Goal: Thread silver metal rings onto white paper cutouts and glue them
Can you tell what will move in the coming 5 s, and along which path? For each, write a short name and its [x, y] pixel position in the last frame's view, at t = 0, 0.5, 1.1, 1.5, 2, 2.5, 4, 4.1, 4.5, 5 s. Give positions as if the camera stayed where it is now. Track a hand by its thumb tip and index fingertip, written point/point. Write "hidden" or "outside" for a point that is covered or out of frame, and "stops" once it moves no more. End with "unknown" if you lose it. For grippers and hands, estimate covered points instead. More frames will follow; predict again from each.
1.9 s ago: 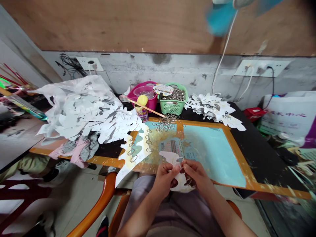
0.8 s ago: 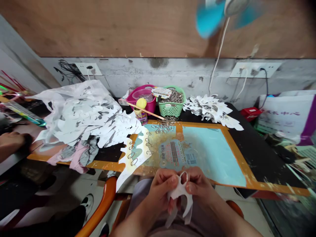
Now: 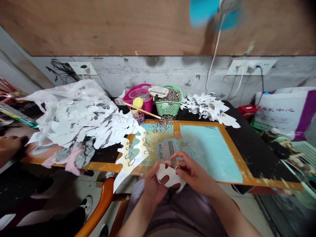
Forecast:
white toothed paper cutout with rings: [171, 175] [171, 171] [173, 183] [174, 168] [173, 168] [169, 166] [174, 166] [173, 168] [177, 167] [178, 168]
left hand: [162, 161]/[169, 165] [171, 170]/[175, 170] [172, 168]/[172, 176] [172, 168]/[174, 165] [169, 166]/[172, 165] [176, 165]/[173, 165] [152, 160]/[167, 163] [159, 160]/[170, 164] [176, 162]/[174, 166] unknown
right hand: [176, 169]/[171, 159] [178, 168]/[175, 158] [180, 180]/[187, 187] [177, 162]/[179, 173] [179, 167]/[176, 158] [179, 162]/[179, 166] [183, 162]/[184, 169] [182, 161]/[184, 169] [183, 163]/[184, 170] [185, 164]/[183, 165]

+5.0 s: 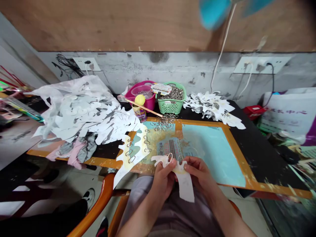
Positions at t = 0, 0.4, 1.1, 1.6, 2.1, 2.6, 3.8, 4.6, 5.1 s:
white toothed paper cutout with rings: [178, 169] [173, 163] [231, 136] [235, 135] [235, 132] [235, 134] [236, 135] [232, 139] [232, 139]
right hand: [186, 165]/[184, 165] [185, 158]/[183, 159] [252, 129]/[253, 129] [215, 150]/[212, 145] [216, 138]/[218, 136] [211, 140]/[210, 132] [226, 143]/[231, 131] [210, 141]/[214, 130] [141, 165]/[139, 166]

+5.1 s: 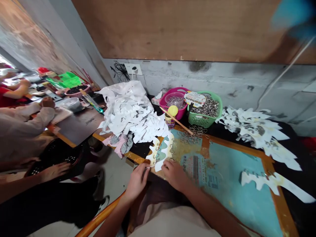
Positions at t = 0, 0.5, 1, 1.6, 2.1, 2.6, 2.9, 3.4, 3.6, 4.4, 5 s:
white toothed paper cutout with rings: [167, 149] [167, 149] [167, 149] [172, 154] [172, 154] [181, 165] [185, 167] [191, 169] [192, 168] [193, 170] [203, 180]
silver metal ring: hidden hidden hidden hidden hidden [189, 164] [211, 163] [201, 170] [201, 169] [201, 173] hidden
left hand: [149, 169]/[150, 168] [149, 171]/[151, 167] [162, 169]/[159, 163] [174, 165]/[176, 165] [177, 158]/[171, 157] [187, 173]/[181, 170] [192, 176]/[186, 174] [197, 178]/[191, 174] [198, 178]/[192, 175] [200, 180]/[193, 179] [211, 194]/[217, 187]
right hand: [165, 172]/[163, 171] [162, 178]/[163, 179] [183, 179]/[178, 171] [183, 172]/[181, 165] [182, 163]/[181, 161] [191, 166]/[189, 164] [212, 162]/[209, 160] [203, 168]/[201, 166] [203, 169]/[202, 168] [202, 173]/[199, 172] [217, 181]/[212, 183]

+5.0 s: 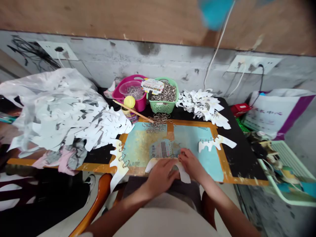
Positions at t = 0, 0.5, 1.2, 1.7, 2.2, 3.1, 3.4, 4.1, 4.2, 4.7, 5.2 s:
left hand: [177, 172]/[180, 164] [179, 161]/[181, 162] [178, 162]/[181, 163] [177, 162]/[181, 163] [177, 164]/[183, 163] stops
right hand: [182, 158]/[178, 161] [185, 163]/[181, 162] [186, 165]/[182, 164] [186, 163]/[181, 164] [192, 168]/[183, 159] [185, 161]/[183, 164] [188, 158]/[189, 154] [184, 161]/[180, 152] [186, 161]/[182, 152] [183, 160]/[183, 164] [186, 163]/[186, 166]

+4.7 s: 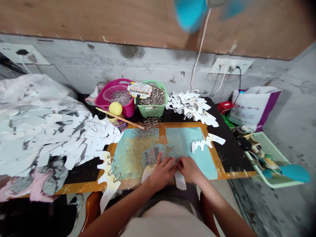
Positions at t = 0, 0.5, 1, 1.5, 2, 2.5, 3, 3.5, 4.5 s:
left hand: [173, 170]/[176, 168] [173, 170]/[177, 167] [174, 169]/[178, 167] [172, 173]/[179, 167] [177, 164]/[176, 165] [172, 168]/[178, 161] [172, 166]/[173, 167] [170, 172]/[174, 168] [173, 169]/[175, 167]
right hand: [178, 163]/[178, 168] [181, 165]/[181, 169] [183, 167]/[180, 163] [184, 170]/[179, 158] [185, 172]/[182, 160] [183, 175]/[175, 169] [182, 174]/[177, 168] [182, 175]/[174, 168] [181, 170]/[178, 167]

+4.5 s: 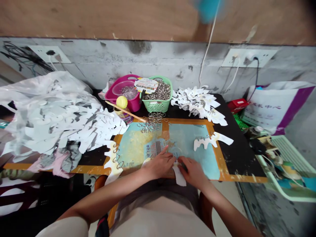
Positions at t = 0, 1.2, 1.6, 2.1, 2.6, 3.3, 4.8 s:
white toothed paper cutout with rings: [172, 163] [169, 165] [170, 170] [165, 161] [166, 152] [165, 155] [161, 145]
silver metal ring: hidden [174, 163] [173, 156] [168, 149] [173, 145] hidden hidden
left hand: [171, 164]/[174, 162] [169, 162]/[170, 153] [172, 163]/[168, 166] [167, 156]/[165, 160] [144, 150]/[148, 162] [168, 155]/[170, 154] [161, 147]/[160, 148]
right hand: [180, 166]/[178, 162] [175, 161]/[178, 166] [176, 161]/[179, 168] [169, 157]/[169, 163] [172, 152]/[172, 159] [171, 147]/[175, 159] [170, 145]/[169, 145]

